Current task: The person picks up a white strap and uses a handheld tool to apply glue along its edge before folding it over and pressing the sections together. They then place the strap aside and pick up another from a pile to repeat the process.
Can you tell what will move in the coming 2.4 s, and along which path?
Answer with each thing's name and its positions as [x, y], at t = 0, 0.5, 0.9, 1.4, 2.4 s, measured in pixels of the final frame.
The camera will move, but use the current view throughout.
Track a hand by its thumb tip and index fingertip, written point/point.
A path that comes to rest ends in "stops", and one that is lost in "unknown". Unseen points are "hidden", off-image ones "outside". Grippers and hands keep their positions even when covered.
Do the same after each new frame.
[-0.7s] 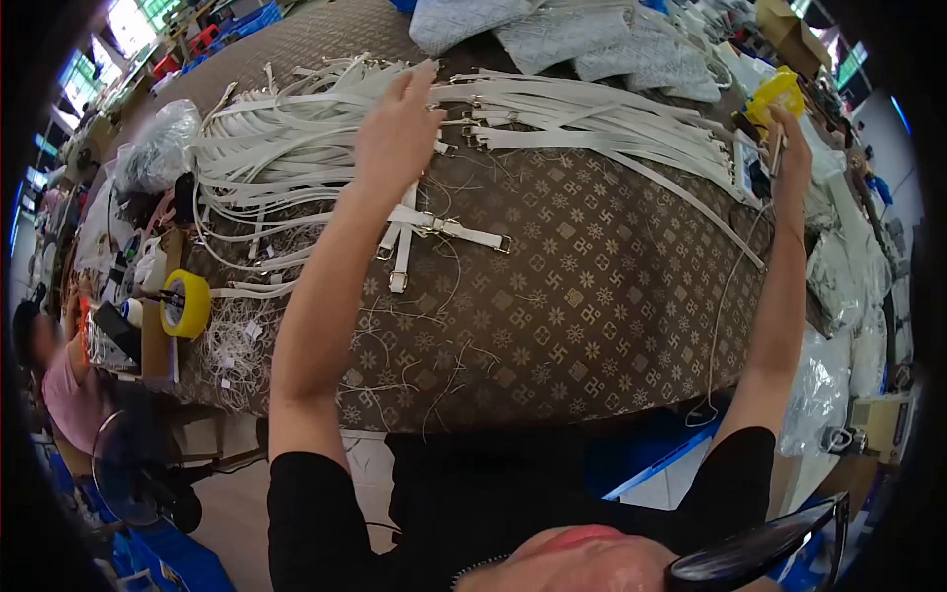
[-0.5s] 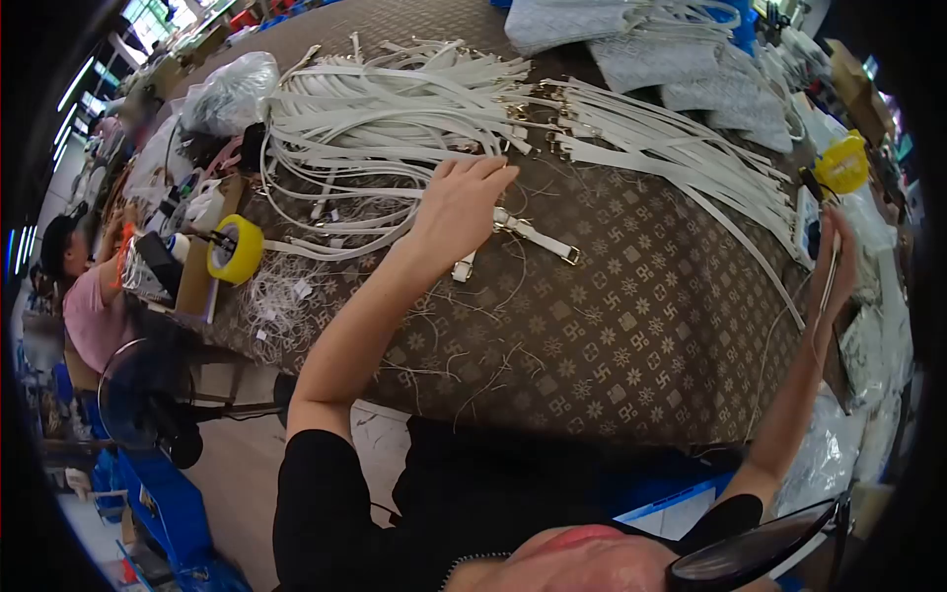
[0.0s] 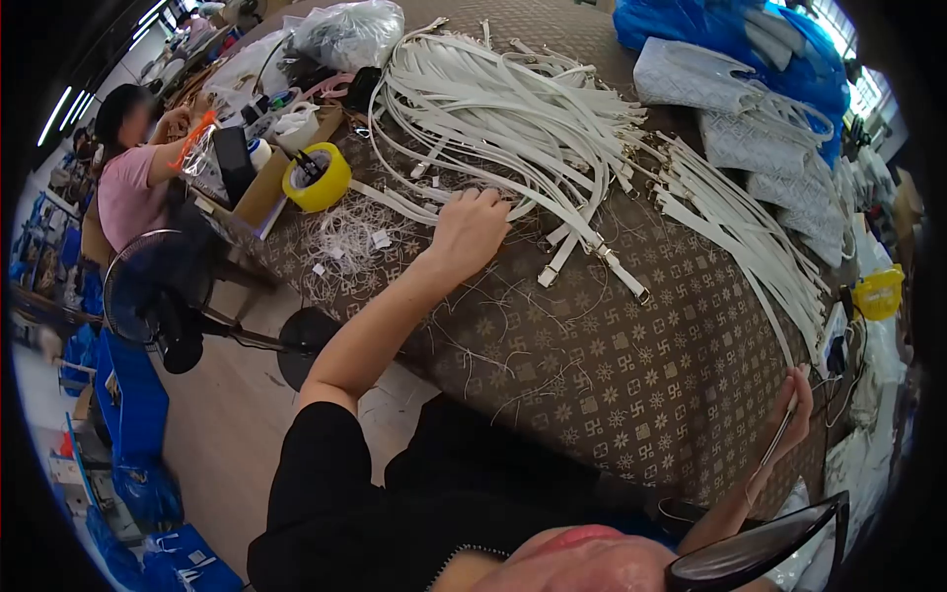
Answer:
white strap with buckle: hidden hidden hidden [501, 250] [563, 369]
corded pen-shaped tool: [780, 429] [761, 441] [748, 446] [681, 415] [685, 453]
left hand: [506, 227]/[506, 198] [470, 229]/[473, 218] [551, 212]/[563, 196] [611, 368]/[649, 361] [483, 332]/[481, 317]
right hand: [792, 382]/[797, 369] [773, 390]/[780, 378] [759, 392]/[762, 380] [653, 400]/[668, 368] [668, 427]/[680, 407]

